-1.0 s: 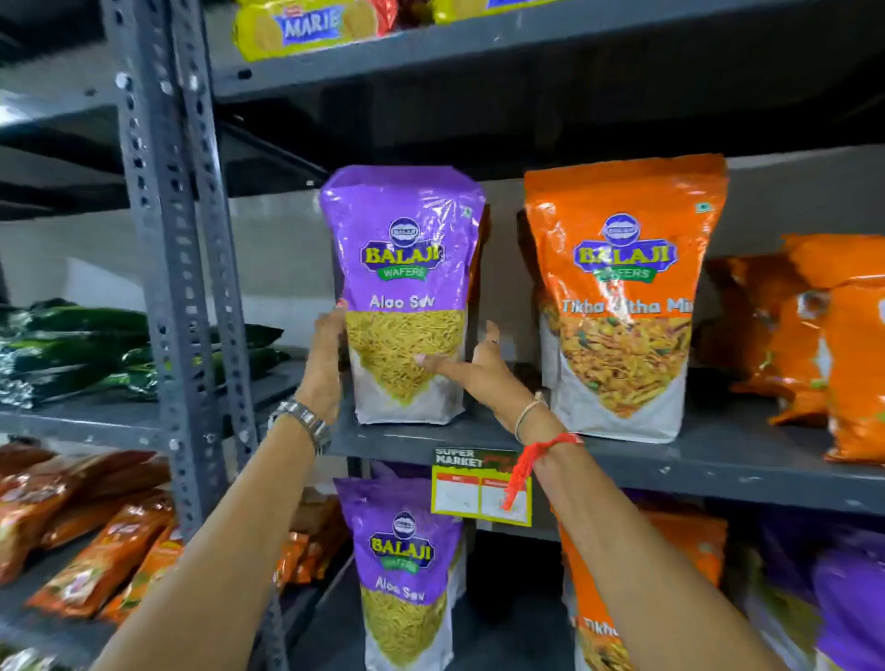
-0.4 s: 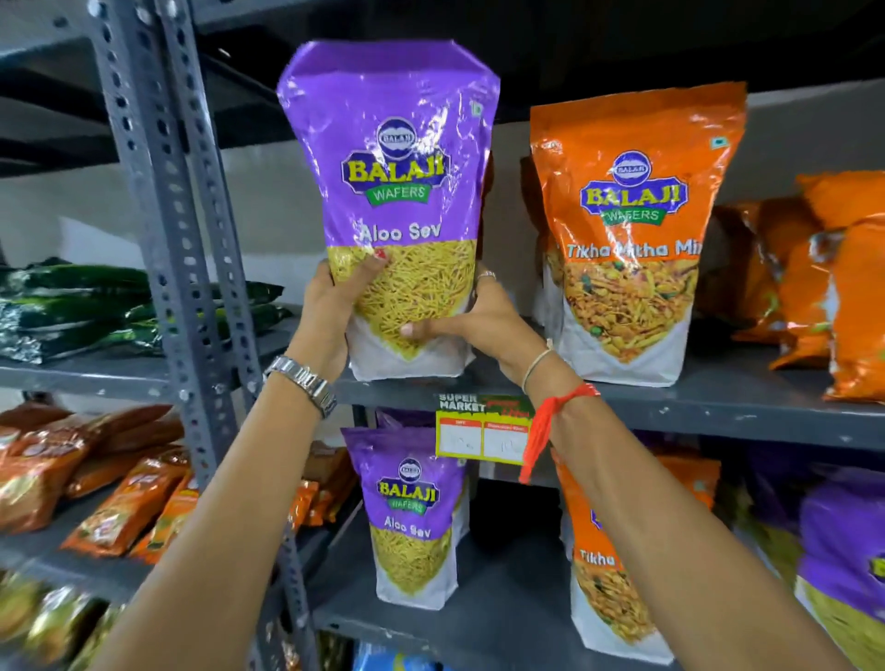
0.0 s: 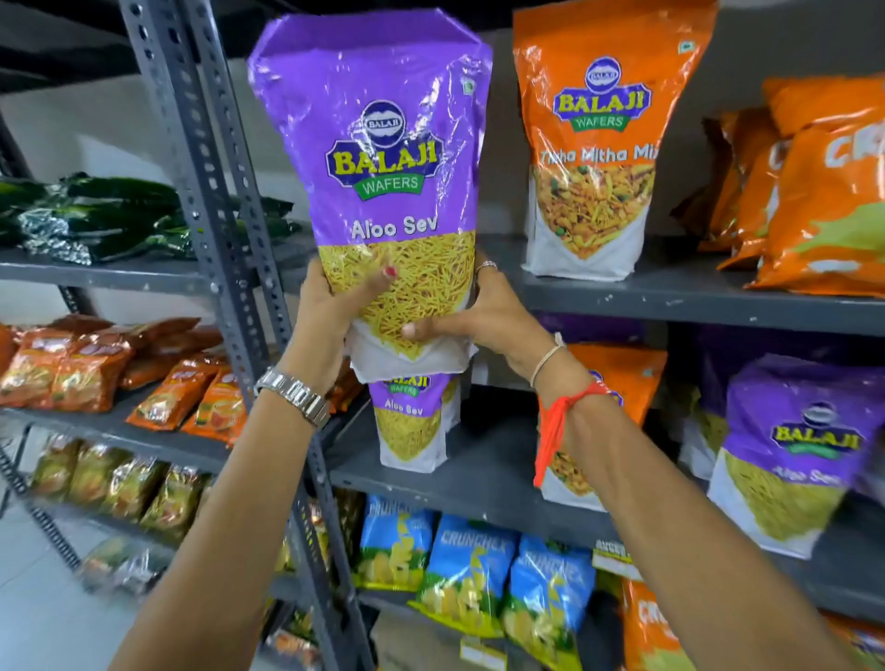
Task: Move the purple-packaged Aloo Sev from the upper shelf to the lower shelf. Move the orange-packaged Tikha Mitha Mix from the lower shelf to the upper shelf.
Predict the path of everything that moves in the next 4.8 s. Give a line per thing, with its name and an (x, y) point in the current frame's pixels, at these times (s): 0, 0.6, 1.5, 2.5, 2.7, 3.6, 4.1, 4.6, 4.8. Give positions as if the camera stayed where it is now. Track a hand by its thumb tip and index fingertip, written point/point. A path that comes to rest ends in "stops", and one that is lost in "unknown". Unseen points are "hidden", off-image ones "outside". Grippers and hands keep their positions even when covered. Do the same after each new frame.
purple Balaji Aloo Sev bag: (387, 208) (445, 413) (476, 409) stops
orange Balaji Tikha Mitha Mix bag: (603, 401) (603, 401) (603, 401) (602, 424) (613, 428) (455, 144) (391, 132) (390, 150) (394, 171)
left hand: (398, 279)/(369, 252) (452, 493)/(410, 438) (489, 466)/(442, 423) (586, 472)/(559, 438) (598, 482)/(570, 445) (452, 233)/(426, 206) (383, 188)/(361, 175) (383, 200)/(364, 191) (374, 198)/(348, 188)
right hand: (400, 333)/(429, 278) (460, 506)/(485, 443) (507, 482)/(521, 453) (597, 485)/(631, 465) (610, 487)/(642, 471) (475, 226)/(502, 208) (395, 186)/(427, 184) (396, 199)/(429, 193) (409, 202)/(459, 184)

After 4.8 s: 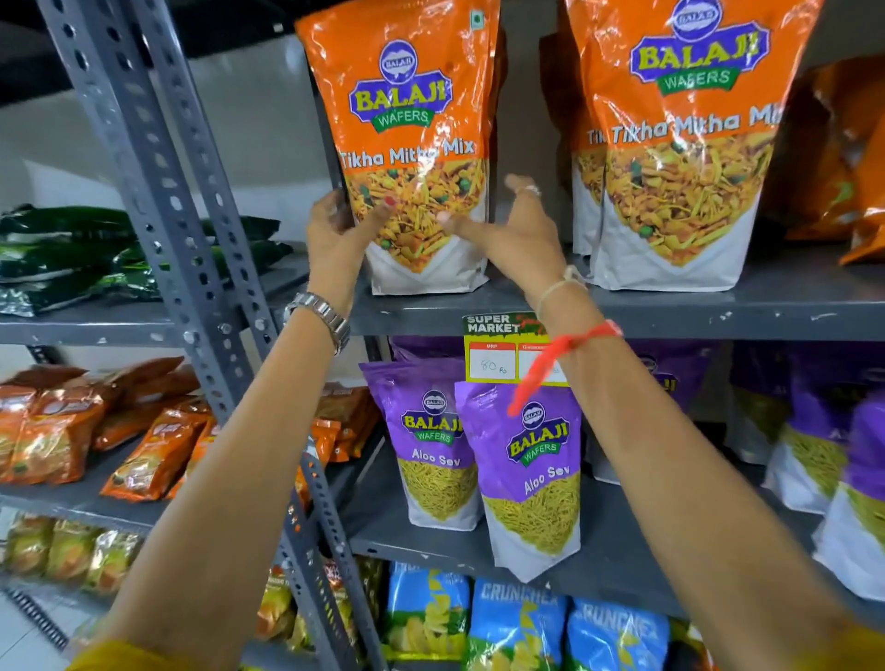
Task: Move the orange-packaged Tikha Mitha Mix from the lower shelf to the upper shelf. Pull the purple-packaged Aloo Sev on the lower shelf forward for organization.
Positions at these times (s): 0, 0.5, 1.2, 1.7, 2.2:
purple Balaji Aloo Sev bag: (530, 470) (530, 470) (571, 445) (662, 459) (662, 456)
left hand: (390, 208)/(353, 197) (510, 532)/(475, 498) (554, 517)/(526, 482) (628, 520)/(607, 481) (632, 520)/(607, 483)
right hand: (441, 209)/(499, 181) (564, 497)/(581, 452) (586, 503)/(604, 470) (666, 518)/(702, 497) (667, 517)/(697, 497)

